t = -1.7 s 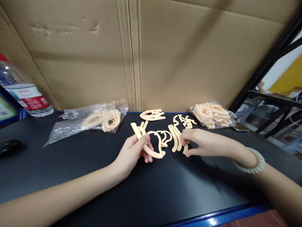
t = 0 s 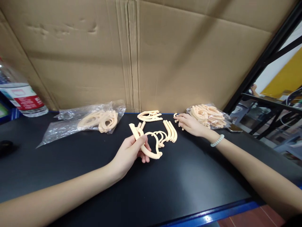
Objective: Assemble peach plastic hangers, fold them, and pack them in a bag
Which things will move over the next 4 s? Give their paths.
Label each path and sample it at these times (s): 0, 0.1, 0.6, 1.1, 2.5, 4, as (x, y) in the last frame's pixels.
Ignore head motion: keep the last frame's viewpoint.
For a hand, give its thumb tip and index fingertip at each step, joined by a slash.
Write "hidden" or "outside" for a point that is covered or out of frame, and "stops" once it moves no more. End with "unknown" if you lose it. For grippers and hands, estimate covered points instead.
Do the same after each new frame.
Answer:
peach hanger arm with hook attached: (144, 149) (144, 149) (144, 149) (145, 150) (144, 150) (149, 164)
bunch of small peach clips: (181, 122) (180, 121) (183, 122) (184, 122) (168, 118) (179, 116)
left hand: (150, 136)/(148, 148) (150, 136)/(148, 148) (149, 136)/(149, 149) (149, 136)/(149, 149) (150, 136)/(148, 149) (159, 146)/(155, 153)
right hand: (180, 123)/(174, 120) (178, 126)/(174, 122) (184, 131)/(179, 122) (187, 130)/(181, 128) (172, 121)/(165, 117) (162, 145)/(152, 143)

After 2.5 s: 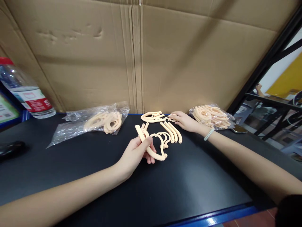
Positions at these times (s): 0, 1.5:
peach hanger arm with hook attached: (149, 150) (154, 164)
bunch of small peach clips: (172, 119) (183, 117)
left hand: (155, 137)/(153, 149) (164, 146)/(160, 154)
right hand: (175, 122)/(168, 118) (167, 146)/(157, 143)

